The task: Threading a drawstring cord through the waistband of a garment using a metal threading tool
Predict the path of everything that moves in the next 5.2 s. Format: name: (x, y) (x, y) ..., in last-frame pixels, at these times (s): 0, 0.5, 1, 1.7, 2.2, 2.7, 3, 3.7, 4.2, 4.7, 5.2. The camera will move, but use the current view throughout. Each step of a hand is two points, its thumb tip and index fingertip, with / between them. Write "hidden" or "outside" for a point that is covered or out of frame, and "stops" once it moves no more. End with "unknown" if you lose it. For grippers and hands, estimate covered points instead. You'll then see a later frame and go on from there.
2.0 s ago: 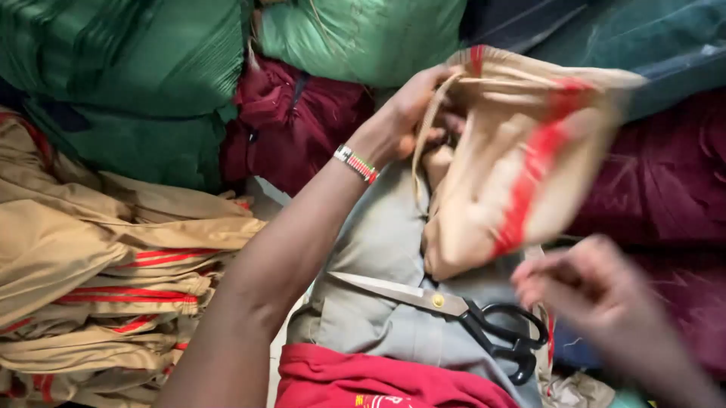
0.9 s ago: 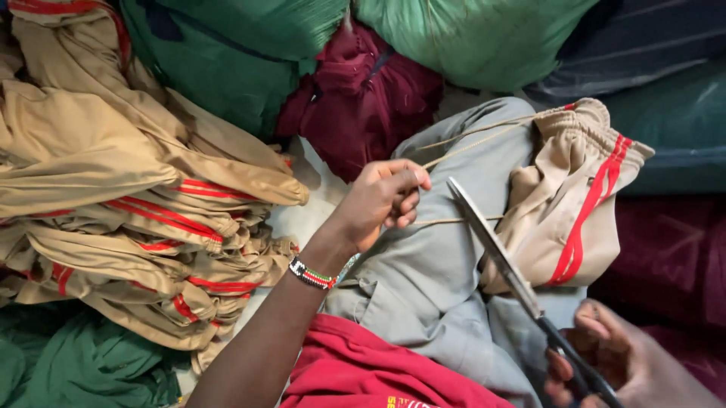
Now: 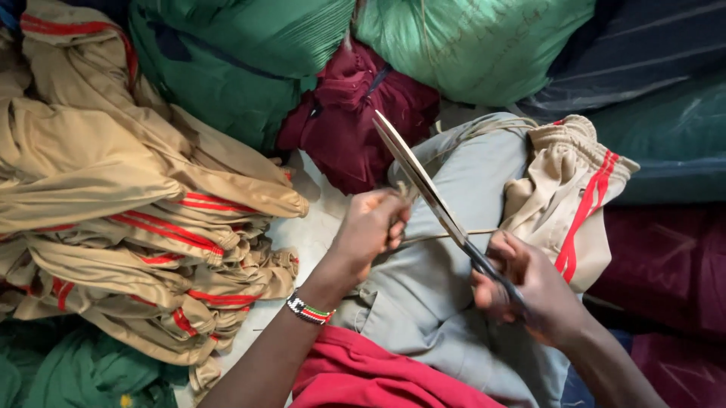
black-handled scissors: (463, 240) (486, 336) stops
tan trousers with red stripes: (567, 204) (567, 204) (604, 208) (575, 170) hidden hidden hidden hidden hidden hidden hidden
metal threading tool: hidden hidden hidden hidden hidden hidden (593, 240) (558, 232) (552, 240) (566, 214) (561, 215)
tan drawstring cord: (429, 237) (449, 240) (589, 234) (487, 240) (495, 232) (696, 177) (577, 206) (576, 201) (573, 206) (571, 203) (567, 209)
left hand: (409, 199)/(404, 220) (429, 173)/(431, 184) (635, 193)/(604, 213) (676, 44)/(681, 45) outside (633, 227)/(613, 201) (588, 242)/(586, 243) (566, 222)/(570, 221) (565, 227)/(581, 229) (568, 213)/(555, 236) (561, 219)/(537, 240)
right hand: (471, 294)/(503, 268) outside (577, 250)/(589, 282) (479, 262)/(500, 286) (487, 259)/(513, 278) (665, 189)/(677, 213) (649, 204)/(656, 195) (589, 210)/(585, 202) (575, 207)/(579, 198) (569, 207)/(570, 203) (562, 214)/(565, 209)

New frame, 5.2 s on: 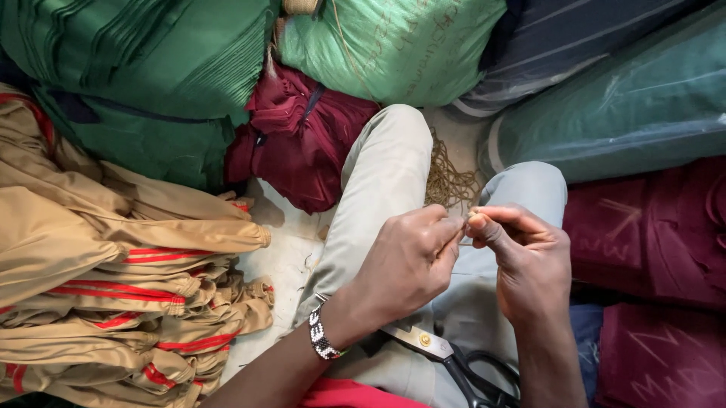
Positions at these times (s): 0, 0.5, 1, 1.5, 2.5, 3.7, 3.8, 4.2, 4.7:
tan trousers with red stripes: (45, 230) (45, 230) (45, 230) (45, 230) hidden (476, 179) (472, 160) (557, 145) (493, 198)
metal threading tool: (463, 224) (464, 222) (450, 217) (486, 195) (543, 160) hidden hidden (612, 171) (564, 147)
tan drawstring cord: (472, 215) (470, 214) (483, 212) (432, 190) (479, 235) (444, 234) (441, 227) (453, 203) (453, 186)
left hand: (462, 228)/(446, 251) (458, 233)/(456, 241) (454, 219)/(462, 211) (444, 238)/(449, 228) unknown
right hand: (472, 218)/(476, 212) (473, 219)/(477, 208) (513, 215)/(517, 209) (442, 235)/(432, 207) (563, 201)/(561, 198) (528, 201)/(549, 206) (506, 197)/(524, 203) (559, 177)/(606, 178) (511, 185)/(558, 195)

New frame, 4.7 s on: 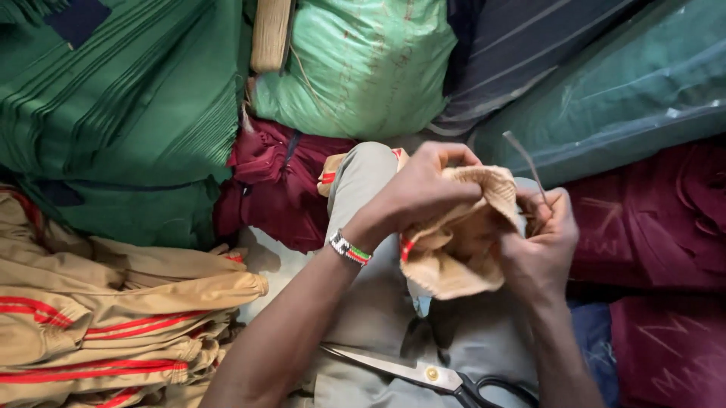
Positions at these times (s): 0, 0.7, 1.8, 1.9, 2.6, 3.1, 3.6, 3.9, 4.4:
tan trousers with red stripes: (463, 236) (477, 274) (431, 308) (430, 307) (446, 314) (481, 286) (486, 302) (485, 278) (487, 295)
metal threading tool: (529, 168) (596, 185) (494, 251) (488, 254) hidden hidden hidden hidden hidden
tan drawstring cord: (433, 216) (429, 191) (425, 198) (424, 199) (419, 191) (417, 180) (421, 190) (416, 178) (430, 193)
left hand: (472, 191)/(480, 178) (392, 235)/(419, 211) (450, 282)/(480, 244) (454, 284)/(484, 248) (469, 263)/(488, 255) (426, 243)/(462, 225) (468, 247)/(487, 232) (459, 242)/(470, 235) (505, 260)/(472, 259)
right hand: (487, 210)/(532, 214) (561, 257)/(596, 250) (518, 250)/(571, 290) (510, 254)/(565, 290) (480, 252)/(466, 236) (519, 240)/(523, 235) (483, 238)/(484, 223) (541, 235)/(553, 248) (541, 233)/(500, 239)

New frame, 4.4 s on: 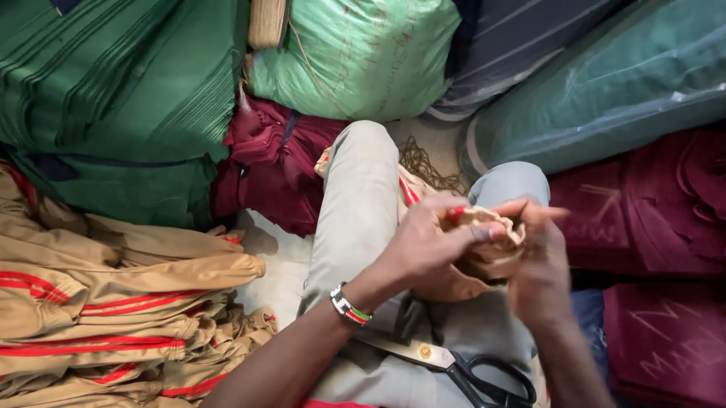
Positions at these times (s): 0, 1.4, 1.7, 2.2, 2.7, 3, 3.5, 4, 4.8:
tan trousers with red stripes: (476, 255) (526, 237) (513, 254) (493, 247) (490, 253) (483, 239) (503, 257) (494, 243) (474, 244)
tan drawstring cord: (425, 168) (418, 161) (423, 176) (424, 176) (424, 185) (423, 179) (413, 161) (410, 156) (420, 174)
left hand: (499, 233)/(467, 234) (489, 211)/(502, 204) (511, 233)/(509, 232) (470, 231)/(481, 229) (498, 244)/(479, 243) (464, 227)/(446, 231) (482, 220)/(500, 215) (432, 219)/(468, 189) (426, 225)/(446, 204)
right hand: (535, 207)/(495, 214) (593, 217)/(601, 224) (536, 229)/(533, 212) (517, 217)/(539, 232) (524, 216)/(487, 213) (557, 221)/(551, 225) (507, 225)/(526, 214) (514, 195)/(517, 184) (512, 210)/(521, 202)

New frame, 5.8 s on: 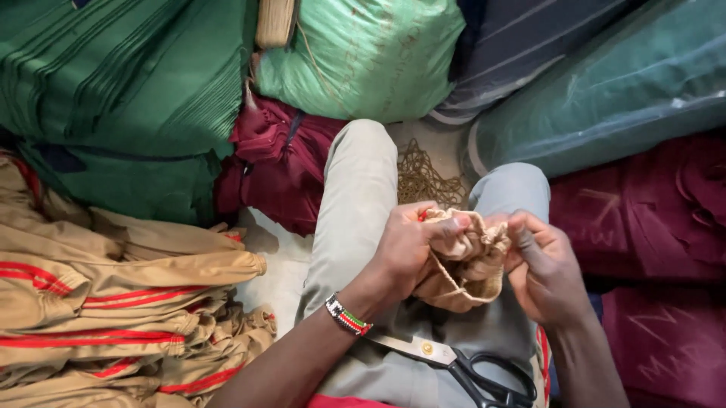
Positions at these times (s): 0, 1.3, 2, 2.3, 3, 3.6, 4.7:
tan trousers with red stripes: (463, 258) (498, 242) (478, 260) (481, 237) (472, 273) (463, 229) (487, 233)
tan drawstring cord: (425, 179) (422, 148) (424, 170) (428, 171) (426, 181) (421, 183) (428, 175)
left hand: (467, 221)/(444, 227) (481, 186)/(488, 181) (480, 224)/(482, 224) (428, 224)/(448, 199) (480, 222)/(481, 228) (498, 195)/(495, 171) (467, 230)/(480, 214)
right hand: (514, 221)/(492, 228) (505, 184)/(520, 166) (484, 217)/(484, 197) (509, 215)/(517, 210) (489, 218)/(494, 236) (516, 202)/(496, 196) (582, 176)/(556, 185)

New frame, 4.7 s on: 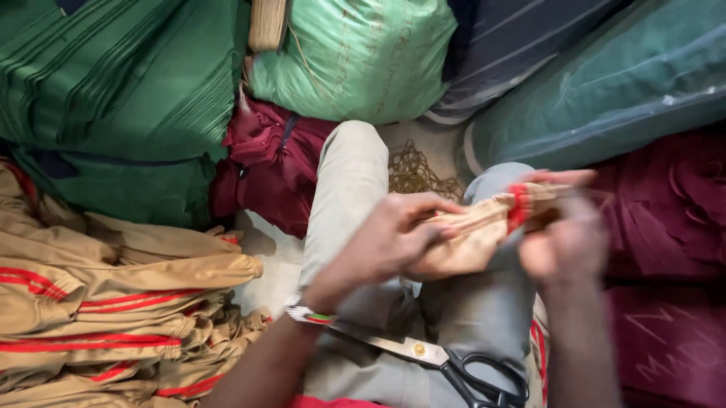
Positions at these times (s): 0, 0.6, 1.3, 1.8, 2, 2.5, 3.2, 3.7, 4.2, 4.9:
tan trousers with red stripes: (476, 232) (480, 213) (433, 230) (354, 196) (427, 189) (460, 239) (457, 193) (436, 220) (476, 249) (473, 232)
metal threading tool: hidden (557, 192) (595, 199) (655, 257) (504, 215) hidden hidden hidden hidden hidden
tan drawstring cord: (417, 176) (417, 174) (525, 208) (428, 191) (454, 175) (436, 202) (333, 163) (275, 141) (399, 186) (453, 211)
left hand: (454, 230)/(468, 213) (494, 235)/(477, 235) (430, 225)/(387, 237) (302, 150)/(311, 162) (466, 223)/(469, 218) (422, 208)/(438, 200) (425, 167)/(421, 163) (349, 125)/(350, 123) (405, 122)/(380, 128) (451, 187)/(454, 210)
right hand: (571, 174)/(546, 184) (528, 202)/(523, 205) (636, 164)/(649, 178) (711, 219)/(697, 217) (496, 208)/(509, 208) (505, 229)/(536, 234) (502, 185)/(516, 173) (517, 307)/(522, 292) (629, 374)/(618, 365) outside/(516, 398)

